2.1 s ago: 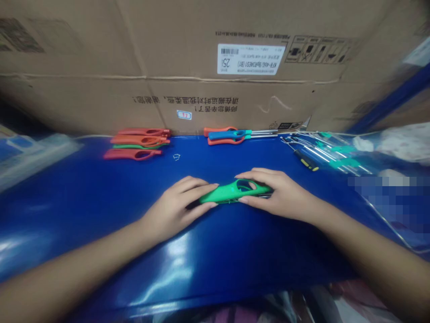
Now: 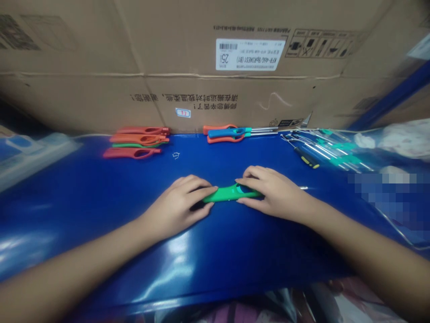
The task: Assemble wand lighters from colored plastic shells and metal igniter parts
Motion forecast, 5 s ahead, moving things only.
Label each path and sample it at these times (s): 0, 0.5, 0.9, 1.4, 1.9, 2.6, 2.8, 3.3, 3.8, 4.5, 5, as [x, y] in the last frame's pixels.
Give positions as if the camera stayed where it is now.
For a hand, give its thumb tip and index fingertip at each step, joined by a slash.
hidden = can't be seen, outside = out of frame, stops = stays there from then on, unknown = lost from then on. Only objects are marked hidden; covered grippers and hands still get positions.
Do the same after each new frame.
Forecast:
green wand lighter: [232, 193] [230, 190] [229, 192] [226, 203] [229, 196] [224, 204] [226, 198] [227, 195] [223, 180] [221, 196] [224, 203]
left hand: [212, 204]/[220, 191] [210, 202]/[219, 190] [208, 203]/[219, 192] [216, 212]/[225, 201] [215, 207]/[224, 186] [219, 215]/[225, 199] [218, 209]/[225, 195] [216, 206]/[223, 192] [210, 194]/[215, 183] [213, 206]/[213, 204] [210, 214]/[216, 206]
right hand: [240, 201]/[235, 184] [244, 192]/[240, 190] [242, 196]/[238, 191] [234, 209]/[231, 202] [237, 196]/[236, 193] [234, 206]/[226, 200] [238, 204]/[231, 191] [241, 199]/[236, 192] [263, 172]/[263, 169] [244, 197]/[242, 189] [243, 203]/[241, 201]

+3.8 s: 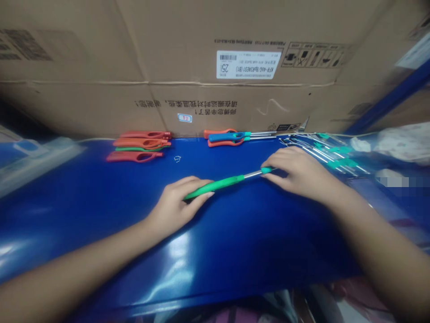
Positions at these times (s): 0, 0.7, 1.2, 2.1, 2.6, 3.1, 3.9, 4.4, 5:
green wand lighter: [223, 183] [222, 198] [224, 205] [222, 204] [225, 196] [226, 195] [232, 189] [233, 190] [234, 194]
black and yellow screwdriver: [302, 161] [302, 161] [302, 161] [302, 161] [302, 161] [302, 161] [302, 161] [305, 153] [263, 150]
left hand: [211, 196]/[216, 185] [214, 208]/[214, 206] [211, 216]/[217, 208] [214, 214]/[216, 212] [214, 209]/[217, 198] [212, 203]/[217, 197] [210, 198]/[211, 186] [211, 198]/[211, 185] [209, 202]/[216, 186]
right hand: [262, 175]/[263, 171] [244, 200]/[242, 192] [243, 205]/[241, 203] [243, 207]/[242, 205] [242, 198]/[239, 195] [246, 195]/[250, 196] [253, 188]/[255, 186] [297, 155]/[309, 147] [265, 155]/[262, 150]

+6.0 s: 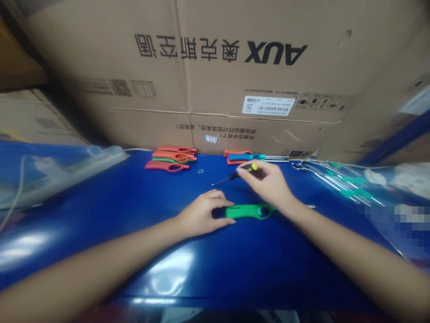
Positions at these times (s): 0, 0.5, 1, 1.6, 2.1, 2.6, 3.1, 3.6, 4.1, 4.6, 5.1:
green wand lighter: [254, 212] [276, 217] [273, 212] [275, 213] [275, 213] [273, 213] [271, 215] [270, 215] [267, 215] [264, 217] [272, 215]
black and yellow screwdriver: [239, 173] [286, 180] [280, 184] [287, 184] [286, 187] [288, 190] [286, 192] [287, 190] [280, 193] [275, 195] [266, 189]
left hand: [236, 223]/[238, 207] [258, 234]/[255, 211] [257, 219]/[257, 212] [256, 217]/[258, 215] [257, 219]/[258, 216] [256, 220]/[258, 220] [256, 222]/[257, 222] [254, 229]/[261, 209] [251, 227]/[263, 213] stops
right hand: [238, 170]/[238, 171] [298, 157]/[288, 169] [289, 160]/[282, 174] [300, 162]/[292, 174] [299, 165]/[290, 176] [297, 180]/[292, 163] [280, 204]/[298, 166] [277, 203]/[303, 170] [272, 206]/[291, 177] [269, 211]/[283, 181] [271, 189]/[260, 176]

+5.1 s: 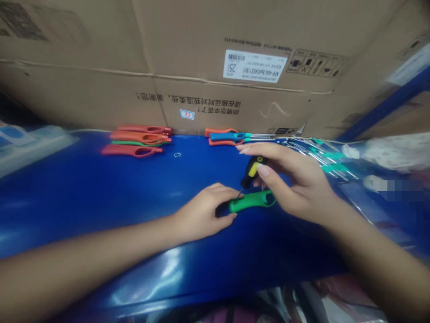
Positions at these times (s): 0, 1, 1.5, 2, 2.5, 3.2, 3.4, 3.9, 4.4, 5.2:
black and yellow screwdriver: [251, 173] [250, 175] [250, 180] [257, 179] [252, 174] [255, 178] [260, 181] [257, 181] [252, 178] [254, 184]
right hand: [257, 172]/[243, 156] [258, 176]/[239, 148] [251, 182]/[241, 159] [256, 177]/[250, 158] [263, 176]/[243, 152] [265, 179]/[245, 152] [251, 191]/[245, 171] [259, 182]/[242, 163] [265, 172]/[241, 157] [264, 186]/[241, 171]

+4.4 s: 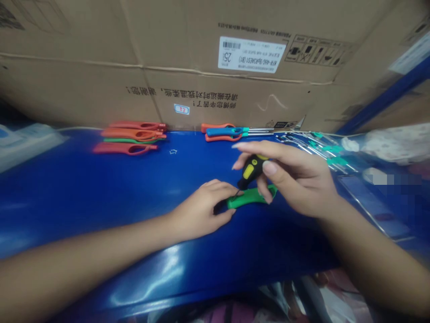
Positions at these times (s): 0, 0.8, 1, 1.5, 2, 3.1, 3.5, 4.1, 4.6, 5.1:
black and yellow screwdriver: [249, 173] [251, 180] [258, 179] [252, 170] [257, 176] [253, 172] [257, 179] [250, 176] [257, 173] [251, 172]
right hand: [263, 167]/[237, 151] [261, 182]/[236, 166] [254, 185]/[242, 166] [265, 167]/[239, 147] [251, 185]/[241, 168] [252, 176]/[244, 157] [251, 187]/[244, 169] [256, 177]/[234, 160] [251, 177]/[240, 157] [261, 175]/[236, 155]

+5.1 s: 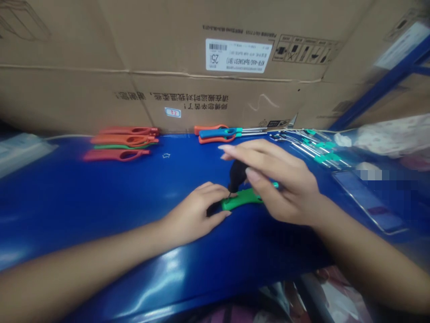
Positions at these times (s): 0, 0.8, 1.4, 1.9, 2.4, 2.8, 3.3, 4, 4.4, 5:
green wand lighter: [249, 196] [246, 197] [247, 198] [238, 201] [240, 202] [236, 183] [237, 172] [227, 144] stops
black and yellow screwdriver: [237, 175] [237, 176] [245, 176] hidden hidden [322, 120] [310, 152] [308, 149] [303, 146] [317, 141]
left hand: [231, 212]/[237, 203] [231, 212]/[238, 202] [232, 212]/[238, 201] [231, 211]/[235, 204] [233, 213]/[237, 205] [210, 196]/[221, 180] [218, 177]/[222, 170] [215, 148]/[214, 143] [210, 153]/[211, 148] [141, 152]/[133, 152]
right hand: [248, 177]/[221, 159] [246, 178]/[220, 164] [238, 185]/[227, 165] [243, 192]/[214, 176] [235, 187]/[218, 174] [289, 130]/[294, 127] [299, 163]/[286, 157] [295, 159]/[284, 152] [290, 155]/[282, 148] [252, 170]/[266, 175]

